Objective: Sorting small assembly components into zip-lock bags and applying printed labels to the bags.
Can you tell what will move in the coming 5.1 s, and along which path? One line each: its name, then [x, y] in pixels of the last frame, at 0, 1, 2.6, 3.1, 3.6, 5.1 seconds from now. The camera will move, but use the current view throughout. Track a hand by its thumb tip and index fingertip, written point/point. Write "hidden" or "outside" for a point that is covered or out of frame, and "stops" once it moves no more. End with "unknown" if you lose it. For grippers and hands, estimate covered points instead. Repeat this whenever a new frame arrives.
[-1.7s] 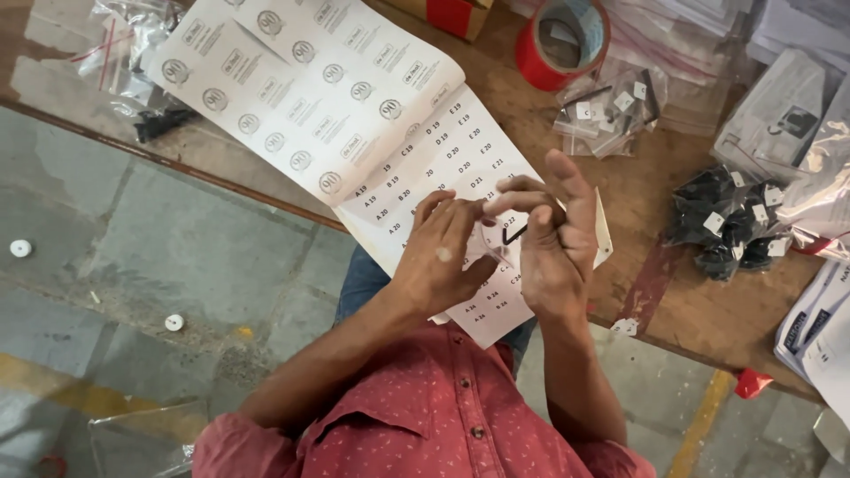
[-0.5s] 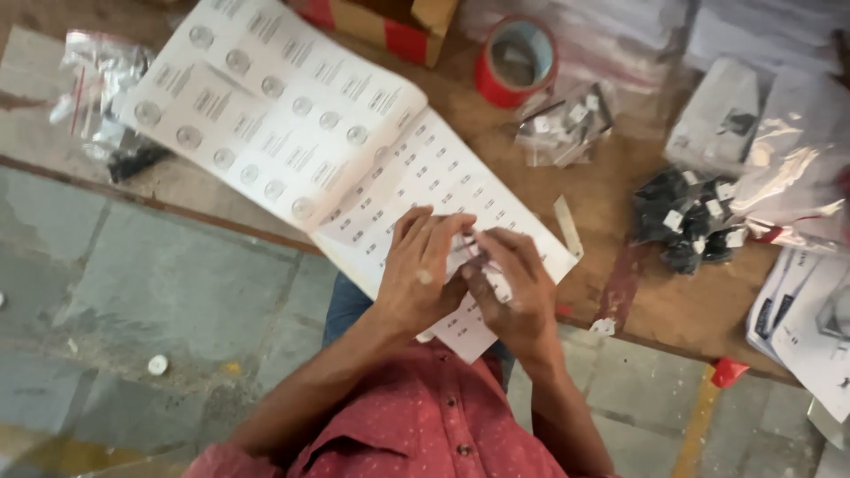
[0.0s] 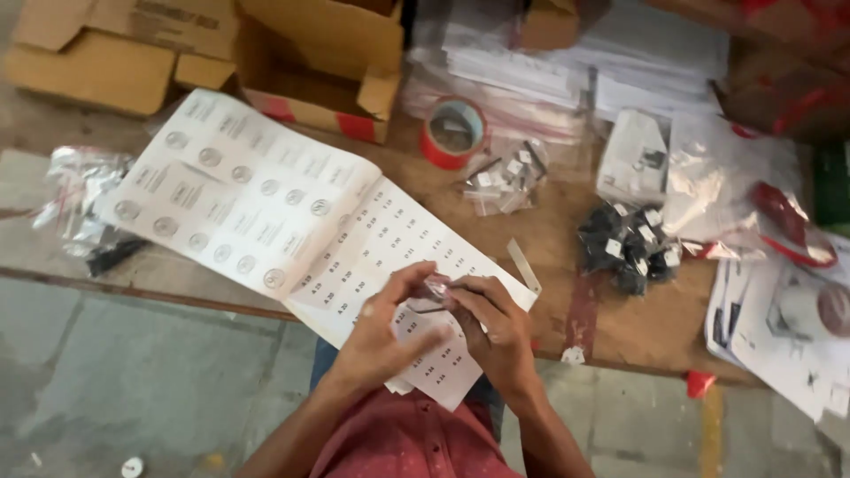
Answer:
small zip-lock bag with black hex key: [430, 295] [454, 273] [460, 273] [461, 282] [458, 287] [438, 255]
clear plastic bag with red tape strip: [728, 202] [718, 176] hidden hidden hidden hidden
left hand: [446, 324]/[434, 270] [440, 261]/[436, 255] [446, 263]/[444, 256] [442, 271]/[442, 265] [442, 277]/[439, 271] [426, 266]/[427, 257]
right hand: [450, 303]/[450, 290] [765, 192]/[823, 191] unknown

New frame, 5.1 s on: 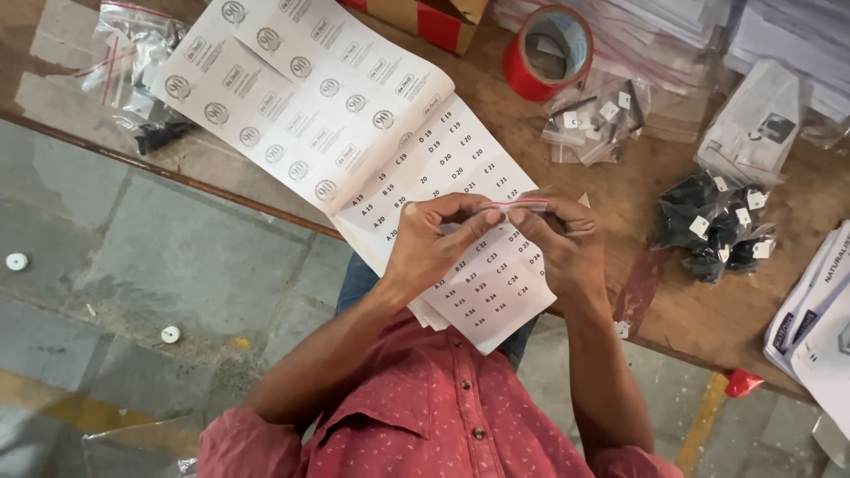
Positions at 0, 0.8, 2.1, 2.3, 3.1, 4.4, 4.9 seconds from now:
small zip-lock bag with black hex key: [510, 210] [495, 212] [361, 214] [335, 214] [336, 214] [456, 230] [458, 242]
booklet of printed label sheets: [392, 159] [392, 159] [392, 159] [387, 179] [393, 185] [386, 164] [386, 164]
small white label sticker: hidden hidden hidden hidden hidden [440, 186] [450, 211]
left hand: [496, 218]/[497, 209] [486, 219]/[490, 213] [343, 216]/[352, 211] [307, 209]/[330, 186] [306, 192]/[344, 171] [446, 241]/[436, 225] [446, 244]/[439, 234]
right hand: [515, 216]/[514, 208] [504, 215]/[501, 211] [412, 198]/[393, 172] [406, 199]/[392, 177] [417, 190]/[394, 182] [458, 181]/[446, 184] [461, 209]/[451, 214]

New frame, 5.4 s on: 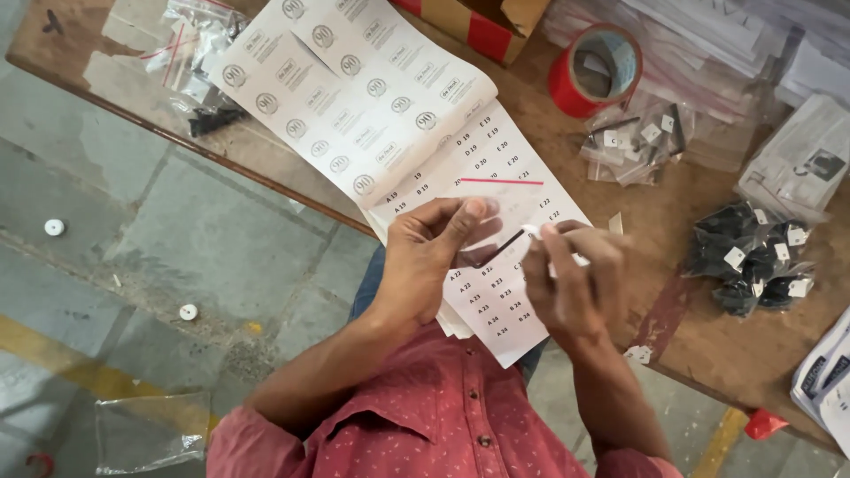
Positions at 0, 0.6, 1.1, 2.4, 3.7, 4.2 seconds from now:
small zip-lock bag with black hex key: [498, 220] [502, 205] [523, 238] [473, 293] [515, 294] [506, 282]
small white label sticker: [531, 231] [496, 220] hidden hidden [537, 293] [521, 277]
left hand: [473, 209]/[489, 208] [470, 204]/[493, 204] [497, 237]/[515, 232] [487, 268]/[500, 266] [536, 270]/[543, 278] [514, 287]/[512, 267]
right hand: [547, 230]/[553, 225] [504, 234]/[500, 226] [577, 238]/[565, 188] [624, 272]/[615, 272] [612, 353]/[645, 344] [535, 289]/[537, 276]

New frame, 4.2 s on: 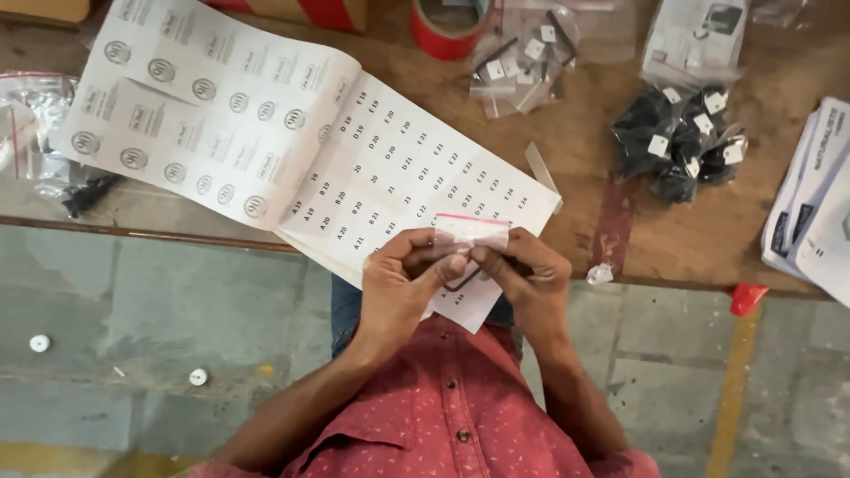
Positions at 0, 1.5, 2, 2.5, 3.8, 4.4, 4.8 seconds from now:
small zip-lock bag with black hex key: [469, 250] [519, 61] stops
booklet of printed label sheets: [319, 153] [304, 150] [320, 162] [426, 185] [359, 216] [360, 215] [364, 209]
left hand: [458, 260]/[453, 240] [294, 193]/[200, 183] [261, 173]/[122, 162] [313, 183]/[290, 146] [251, 262]/[163, 193] [379, 282]/[438, 246] [401, 350]/[415, 358]
right hand: [481, 254]/[480, 241] [467, 187]/[481, 133] [459, 186]/[472, 144] [534, 209]/[526, 202] [462, 275]/[454, 237] [467, 266]/[453, 240] [469, 260]/[468, 241]

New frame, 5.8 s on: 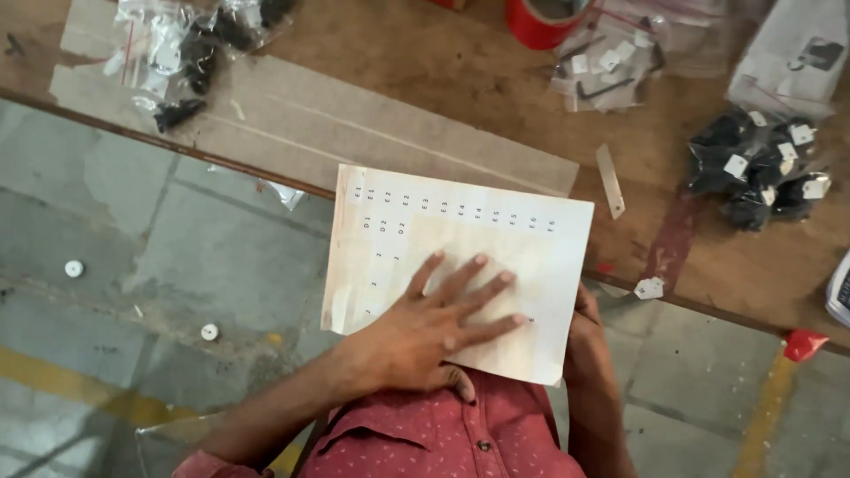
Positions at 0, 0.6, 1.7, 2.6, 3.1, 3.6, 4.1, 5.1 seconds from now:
booklet of printed label sheets: [458, 272] [698, 228] [621, 332] [436, 280] [437, 266] [433, 276] [453, 271] [446, 287]
wooden drawer: hidden hidden [456, 265] [529, 301] stops
red HARDWARE ENCLOSED sticker sheet: hidden hidden hidden [632, 287] [632, 287] [612, 287] [633, 296] [686, 316]
left hand: [477, 398]/[519, 316] [323, 197]/[319, 193] [355, 288]/[381, 304] [337, 321]/[345, 317] [347, 312]/[358, 319] [409, 337]/[426, 305] [404, 313]/[447, 296] [438, 341]/[461, 277]
right hand: [550, 302]/[542, 276] [694, 363]/[697, 349] [691, 378]/[695, 364] [540, 297]/[504, 293] [545, 264]/[514, 263] [547, 288]/[574, 264] [536, 322]/[574, 269] [688, 350]/[687, 334]

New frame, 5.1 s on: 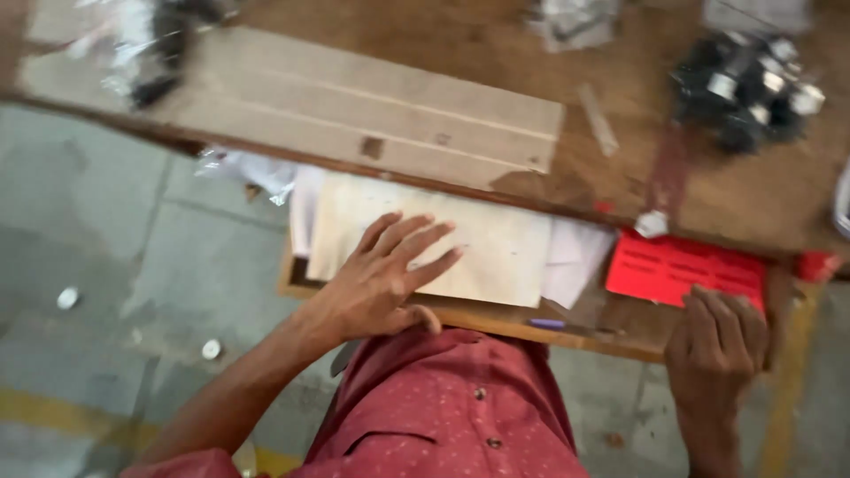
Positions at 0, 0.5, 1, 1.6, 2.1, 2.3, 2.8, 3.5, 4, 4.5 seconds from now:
booklet of printed label sheets: [428, 242] [416, 237] [444, 246] [468, 224] [468, 224] hidden hidden hidden hidden hidden
wooden drawer: [531, 279] [531, 279] [531, 279] [532, 265] [544, 244] [561, 226] [552, 220] hidden hidden hidden
left hand: [435, 316]/[453, 250] [347, 201]/[307, 165] [375, 215]/[350, 179] [371, 321]/[376, 240] [383, 241]/[390, 195] [399, 214]/[399, 160] [409, 201]/[421, 174] [434, 199]/[443, 175] [576, 300]/[590, 283] [562, 295]/[578, 279]
right hand: [694, 311]/[690, 293] [521, 264]/[564, 227] [529, 271]/[554, 245] [531, 335]/[554, 291] [571, 278]/[580, 258] [588, 251]/[608, 232] [597, 236]/[640, 212] [660, 243]/[674, 232] [663, 235]/[681, 226] [662, 231]/[674, 216]

